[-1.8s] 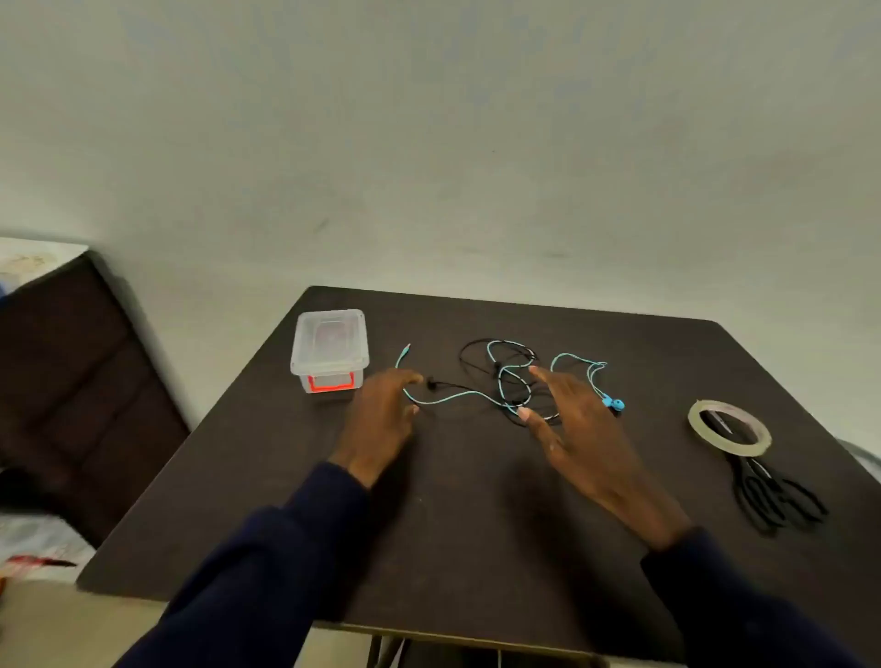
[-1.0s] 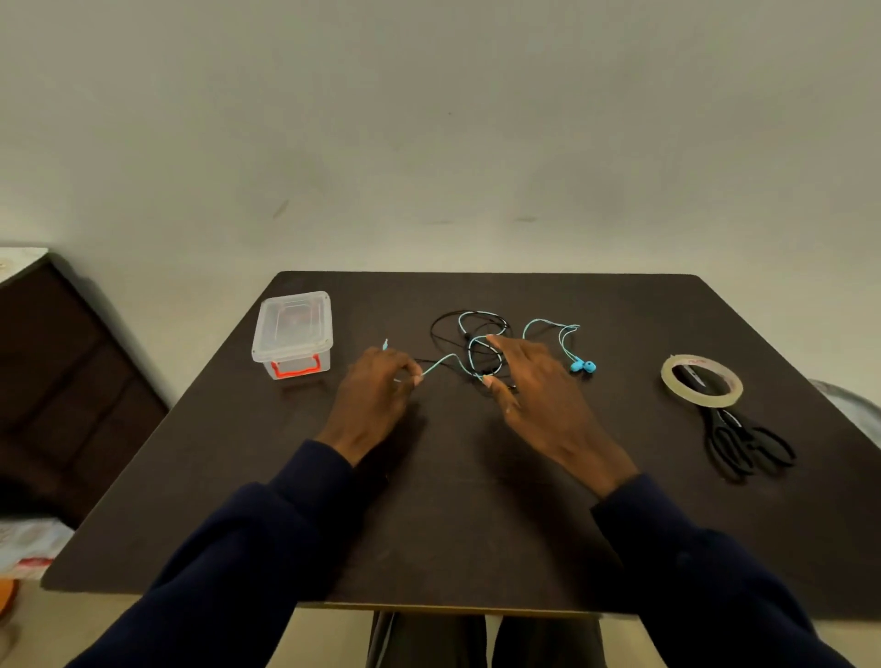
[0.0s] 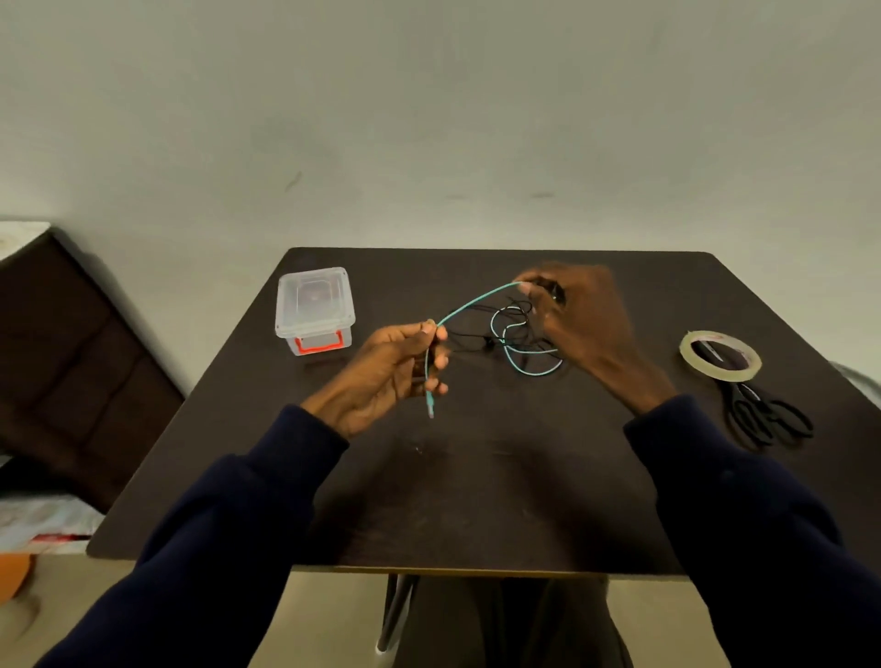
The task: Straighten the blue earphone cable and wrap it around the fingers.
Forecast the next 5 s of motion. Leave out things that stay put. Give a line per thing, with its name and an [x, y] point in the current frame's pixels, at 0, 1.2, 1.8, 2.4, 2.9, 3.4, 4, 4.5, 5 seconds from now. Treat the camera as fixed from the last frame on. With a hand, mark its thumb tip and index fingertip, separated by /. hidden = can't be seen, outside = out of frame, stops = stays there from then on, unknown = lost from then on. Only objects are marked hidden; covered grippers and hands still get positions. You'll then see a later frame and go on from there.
blue earphones: [504, 317] [493, 362] [493, 312] [472, 345] [468, 361] [455, 343] [479, 352] [463, 348] [467, 388]
black earphones: [507, 331] [490, 345] [546, 340] [547, 359] [547, 364] [558, 350] [549, 363] [572, 378] [572, 378]
left hand: [437, 328]/[450, 343] [451, 334]/[458, 326] [408, 338]/[414, 342] [428, 337]/[389, 358] [500, 323]/[504, 329] [375, 346]/[380, 365] [515, 327]/[511, 332] [415, 334]/[424, 345] [429, 384]/[440, 381]
right hand: [524, 283]/[516, 285] [502, 358]/[496, 352] [547, 314]/[547, 319] [527, 315]/[522, 317] [512, 322]/[515, 318] [565, 334]/[561, 338] [528, 328]/[527, 325] [570, 334]/[564, 335] [542, 340]/[534, 339]

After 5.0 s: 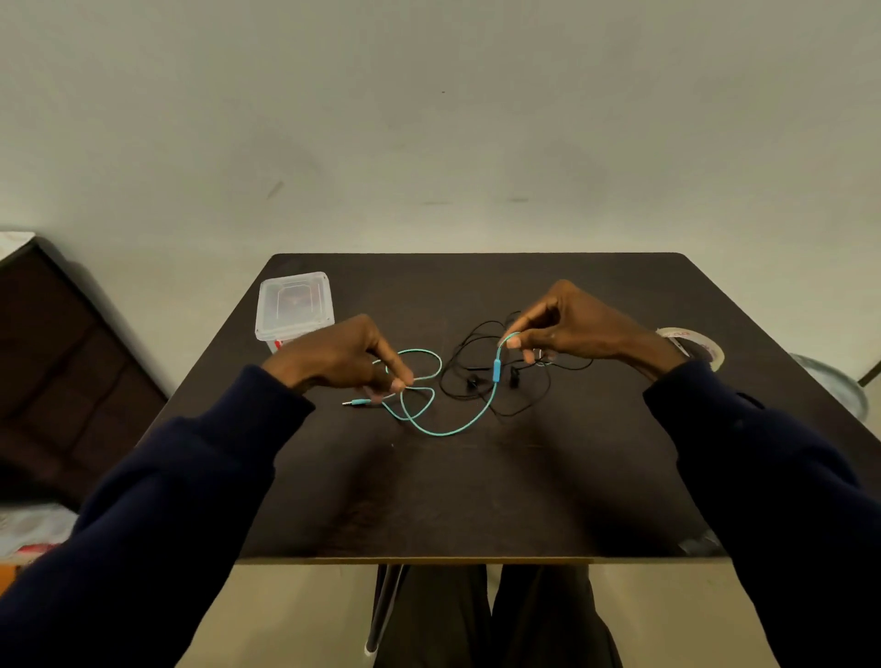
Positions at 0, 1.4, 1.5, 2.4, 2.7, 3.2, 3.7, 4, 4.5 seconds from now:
blue earphones: [436, 386] [451, 386] [448, 399] [417, 409] [417, 408] [419, 418] [432, 415] [434, 412] [434, 376]
left hand: [401, 382]/[411, 379] [430, 422]/[425, 425] [435, 443]/[435, 440] [369, 411]/[364, 391] [374, 395]/[376, 394] [388, 372]/[417, 363] [434, 354]/[470, 348] [432, 345]/[471, 335] [414, 291]/[452, 273]
right hand: [508, 339]/[502, 338] [531, 379]/[531, 377] [526, 416]/[523, 413] [517, 442]/[503, 413] [460, 379]/[450, 362] [430, 349]/[417, 342] [428, 321]/[420, 310] [445, 319]/[435, 315] [421, 371]/[408, 377]

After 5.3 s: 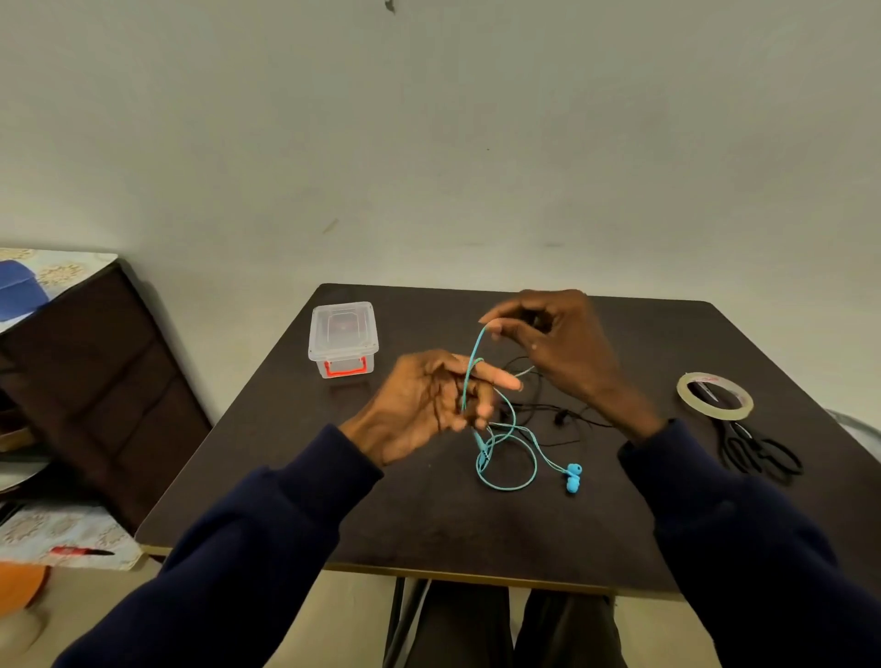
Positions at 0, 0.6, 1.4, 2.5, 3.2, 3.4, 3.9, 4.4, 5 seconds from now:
blue earphones: [501, 434] [454, 414] [448, 397] [461, 399] [471, 410] [461, 386] [456, 401] [475, 379] [450, 401]
left hand: [468, 364]/[517, 388] [445, 315]/[463, 299] [440, 325]/[476, 317] [443, 334]/[468, 350] [465, 350]/[508, 346] [461, 339]/[496, 326] [457, 361]/[479, 375] [464, 332]/[478, 356] [464, 362]/[485, 384]
right hand: [492, 322]/[486, 319] [455, 419]/[439, 421] [441, 422]/[418, 428] [466, 408]/[461, 421] [475, 376]/[462, 387] [461, 411]/[445, 430] [482, 392]/[475, 408] [481, 381]/[470, 393] [488, 462]/[474, 462]

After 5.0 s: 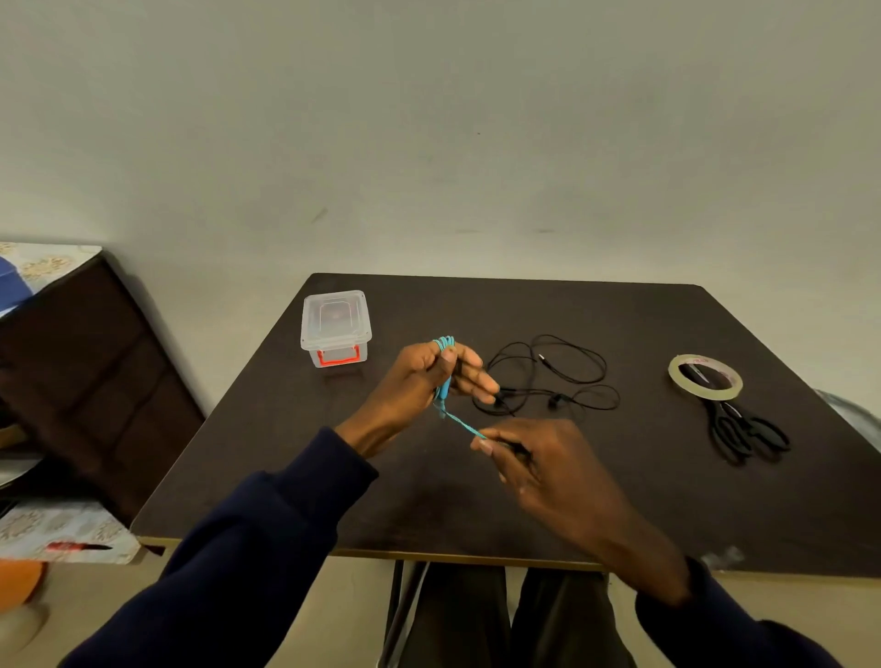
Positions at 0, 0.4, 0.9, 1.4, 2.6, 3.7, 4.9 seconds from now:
blue earphones: [445, 386] [477, 406] [483, 418] [475, 414] [490, 398] [492, 414] [501, 412]
left hand: [458, 347]/[479, 369] [483, 364]/[470, 416] [485, 373]/[455, 409] [485, 397]/[473, 437] [492, 364]/[499, 397] [494, 374]/[498, 392] [503, 392]/[503, 398]
right hand: [483, 445]/[469, 446] [508, 365]/[500, 358] [497, 401]/[477, 396] [490, 409]/[470, 408] [499, 390]/[496, 406] [505, 398]/[493, 392] [528, 399]/[514, 398]

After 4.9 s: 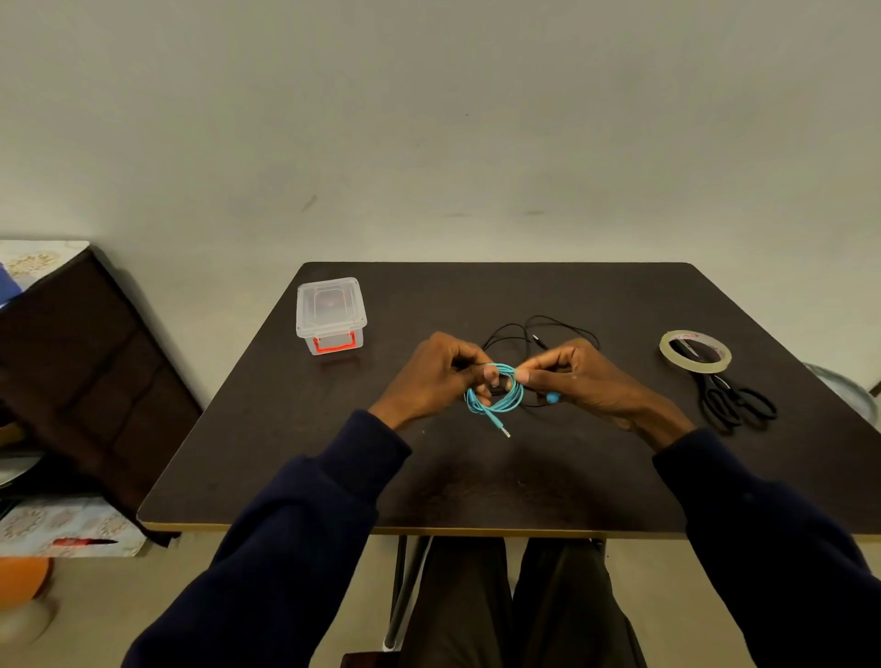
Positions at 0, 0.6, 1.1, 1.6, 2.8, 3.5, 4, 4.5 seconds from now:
left hand: [497, 370]/[498, 376] [479, 353]/[486, 358] [482, 365]/[483, 362] [485, 369]/[486, 374] [492, 374]/[495, 376] [480, 363]/[482, 379] stops
right hand: [522, 376]/[508, 376] [486, 375]/[482, 360] [493, 384]/[490, 373] [479, 393]/[499, 365] [510, 373]/[507, 368] [507, 388]/[500, 374] [520, 392]/[513, 377] [519, 396]/[506, 383]

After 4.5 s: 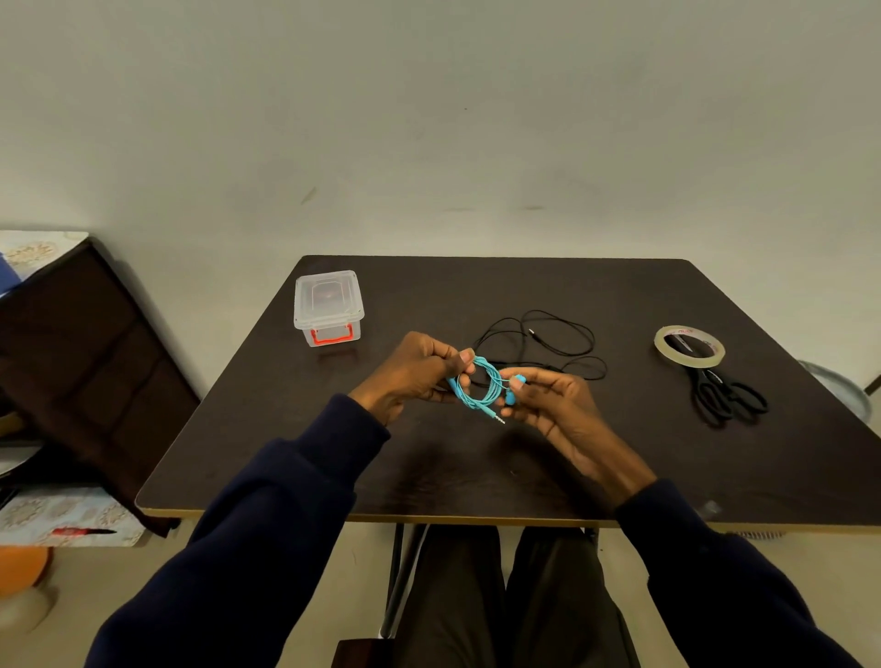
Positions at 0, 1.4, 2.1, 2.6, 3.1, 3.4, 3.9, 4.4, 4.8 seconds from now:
blue earphones: [479, 384] [485, 378] [506, 381] [532, 376] [504, 423] [499, 428] stops
left hand: [472, 351]/[474, 373] [482, 346]/[482, 363] [490, 360]/[498, 374] [508, 363]/[519, 367] [485, 399]/[488, 414] [492, 414]/[489, 407] stops
right hand: [513, 386]/[501, 374] [485, 386]/[481, 366] [528, 385]/[518, 371] [549, 381]/[544, 371] [517, 422]/[512, 412] [512, 423]/[509, 418] [520, 425]/[514, 405] [524, 432]/[516, 420] [525, 443]/[516, 403]

